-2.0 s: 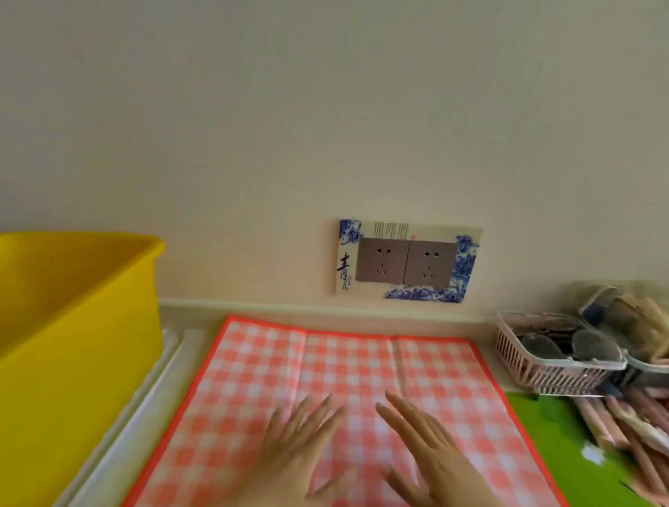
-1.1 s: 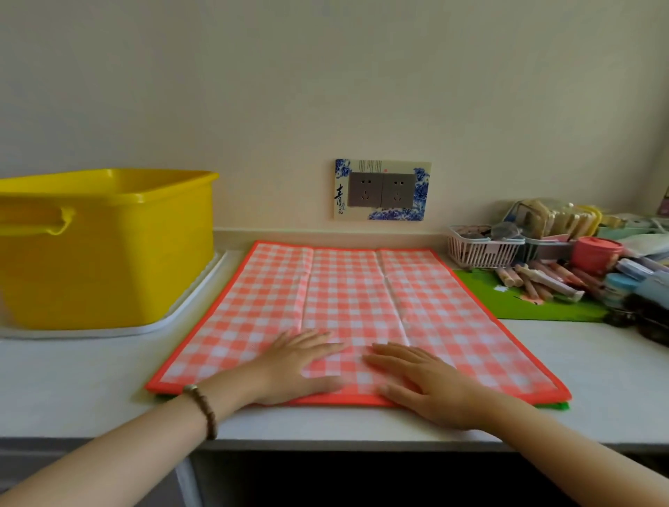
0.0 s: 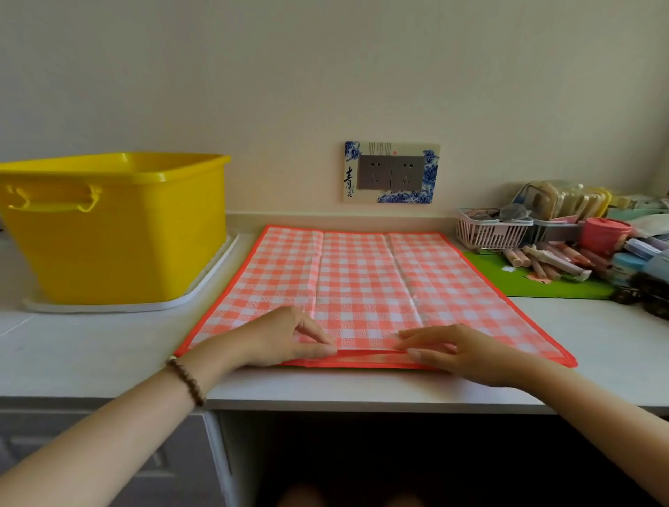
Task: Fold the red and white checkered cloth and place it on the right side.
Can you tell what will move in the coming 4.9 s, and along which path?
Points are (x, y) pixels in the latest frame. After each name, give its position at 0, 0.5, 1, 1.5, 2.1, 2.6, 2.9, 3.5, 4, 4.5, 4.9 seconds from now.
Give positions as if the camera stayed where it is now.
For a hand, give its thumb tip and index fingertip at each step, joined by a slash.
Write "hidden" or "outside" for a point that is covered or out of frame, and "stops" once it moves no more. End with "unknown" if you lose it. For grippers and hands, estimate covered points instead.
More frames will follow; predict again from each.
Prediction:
red and white checkered cloth: (361, 282) (360, 298) (367, 291) (362, 294) (360, 291) (362, 291) (358, 290) (359, 290) stops
left hand: (338, 353)/(341, 350) (319, 321)/(307, 337) (324, 259)/(328, 243) (348, 292)/(343, 275) (348, 296)/(340, 278) (352, 298)/(342, 278) (356, 306)/(348, 285) (351, 310)/(346, 286) (298, 301)/(297, 278) (328, 315)/(332, 302) (325, 295)/(330, 298)
right hand: (408, 354)/(391, 347) (437, 316)/(443, 334) (411, 265)/(413, 264) (399, 272)/(400, 274) (351, 284)/(347, 276) (423, 291)/(426, 277) (447, 292)/(453, 278) (359, 299)/(359, 279) (361, 295)/(359, 278) (363, 298)/(358, 285) (383, 314)/(365, 300)

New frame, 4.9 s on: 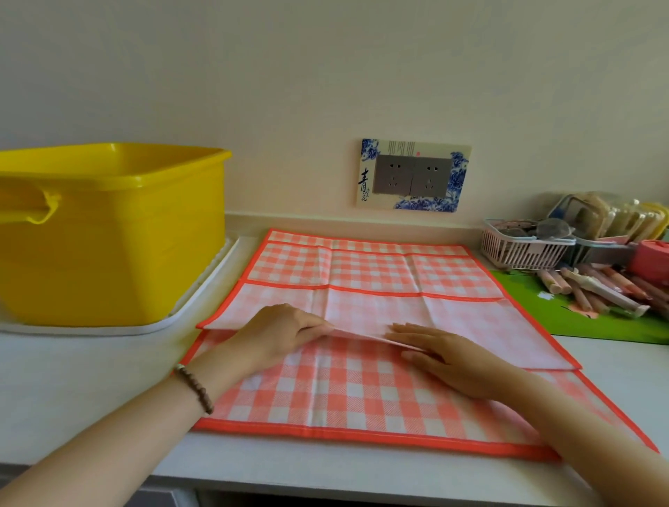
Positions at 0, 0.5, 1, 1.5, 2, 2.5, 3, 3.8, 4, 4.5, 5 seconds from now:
red and white checkered cloth: (374, 303) (384, 324) (382, 317) (379, 309) (367, 307) (375, 309) (377, 309) (369, 308) (367, 307) (376, 307) (378, 303)
left hand: (333, 329)/(338, 329) (332, 316)/(296, 330) (370, 314)/(374, 283) (356, 307)/(349, 288) (354, 312)/(346, 288) (354, 312)/(344, 285) (366, 321)/(347, 287) (351, 335)/(343, 296) (315, 330)/(311, 294) (334, 303)/(324, 276) (393, 308)/(376, 276)
right hand: (402, 356)/(380, 335) (451, 336)/(478, 358) (420, 301)/(425, 302) (414, 287)/(416, 285) (375, 297)/(365, 283) (409, 307)/(407, 289) (472, 316)/(478, 296) (376, 317)/(375, 293) (377, 318)/(377, 295) (420, 326)/(414, 307) (486, 350)/(470, 333)

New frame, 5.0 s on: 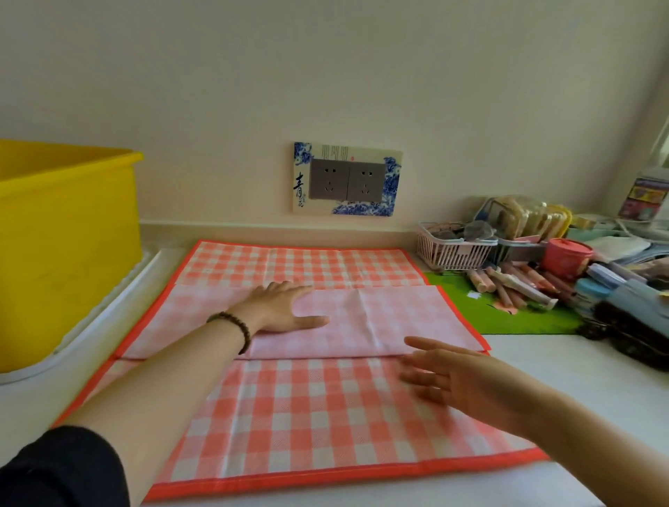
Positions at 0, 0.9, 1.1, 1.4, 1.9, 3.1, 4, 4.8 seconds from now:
red and white checkered cloth: (314, 316) (302, 327) (307, 326) (316, 329) (309, 337) (313, 306) stops
left hand: (327, 321)/(312, 286) (266, 307)/(253, 288) (273, 301)/(253, 285) (277, 321)/(259, 288) (271, 444)/(289, 354) (268, 337)/(258, 317) (284, 366)/(299, 339) (280, 362)/(285, 331)
right hand: (415, 361)/(401, 343) (332, 307)/(351, 296) (336, 318)/(357, 304) (355, 322)/(362, 310) (385, 369)/(350, 353) (355, 313)/(360, 328) (311, 367)/(294, 343) (355, 348)/(340, 316)

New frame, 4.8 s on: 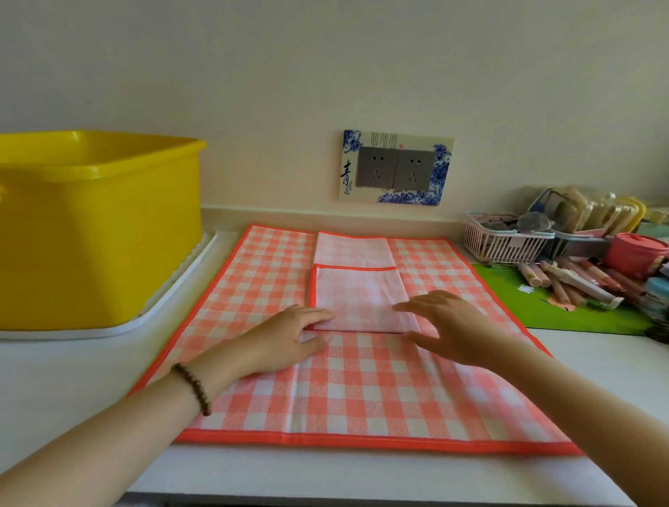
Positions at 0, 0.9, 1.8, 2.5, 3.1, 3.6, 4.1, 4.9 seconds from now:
red and white checkered cloth: (359, 291) (366, 334) (367, 279) (359, 295) (357, 299) stops
left hand: (331, 338)/(335, 311) (279, 353)/(347, 338) (314, 323)/(308, 329) (330, 288)/(326, 269) (328, 301)/(326, 280) (336, 277)/(332, 265) (327, 284)/(325, 266) (329, 281)/(317, 260)
right hand: (403, 331)/(388, 300) (433, 393)/(407, 342) (399, 311)/(406, 325) (392, 309)/(402, 314) (334, 295)/(334, 277) (376, 296)/(380, 278) (337, 278)/(334, 263) (395, 279)/(398, 272)

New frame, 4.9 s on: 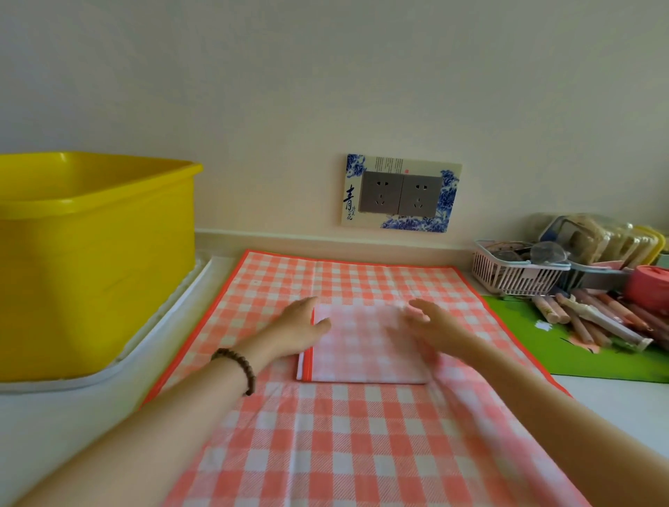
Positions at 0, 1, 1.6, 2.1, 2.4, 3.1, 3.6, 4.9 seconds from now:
red and white checkered cloth: (364, 342) (431, 345) (640, 387) (635, 390) stops
red and white checkered cloth: (355, 399) (355, 399) (355, 399) (355, 399) (355, 399) (355, 399) (355, 399) (371, 401)
left hand: (331, 317)/(318, 292) (375, 325)/(375, 315) (568, 370)/(569, 366) (574, 370)/(558, 367) (577, 366)/(556, 363) (531, 383)/(482, 331) (362, 440)/(336, 369) (320, 499)/(319, 499)
right hand: (403, 315)/(406, 306) (475, 336)/(464, 326) outside outside/(664, 371) (666, 376)/(665, 368) (586, 341)/(578, 315) (414, 426)/(408, 379) (409, 496)/(382, 477)

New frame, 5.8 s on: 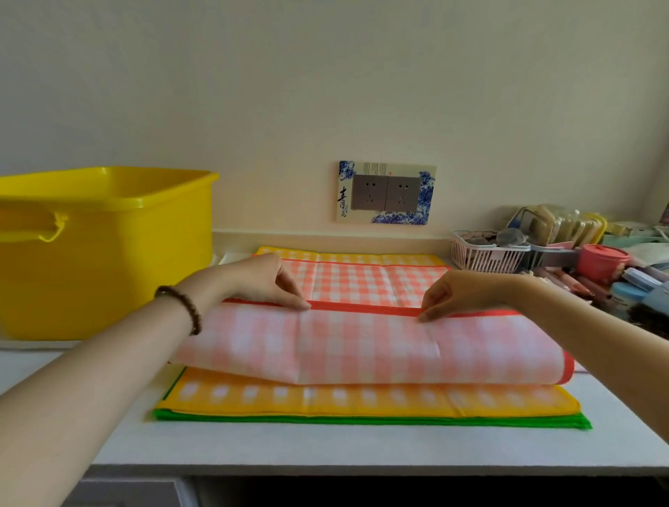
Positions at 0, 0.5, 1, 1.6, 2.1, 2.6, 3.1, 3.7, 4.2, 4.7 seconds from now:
red and white checkered cloth: (361, 319) (359, 316) (356, 313) (355, 310) (356, 310) (353, 308) (355, 309) (358, 308) (357, 306) (358, 319)
left hand: (310, 309)/(303, 309) (341, 303)/(335, 289) (352, 334)/(345, 310) (350, 336)/(344, 309) (355, 337)/(345, 310) (354, 339)/(344, 311) (311, 340)/(316, 314) (317, 353)/(323, 321) (326, 337)/(316, 347) (324, 325)/(293, 339)
right hand: (416, 320)/(421, 323) (396, 309)/(398, 309) (389, 297)/(390, 291) (366, 319)/(365, 303) (449, 328)/(454, 310) (366, 323)/(364, 306) (366, 328)/(364, 308) (367, 329)/(365, 309) (371, 359)/(357, 339) (421, 341)/(416, 347)

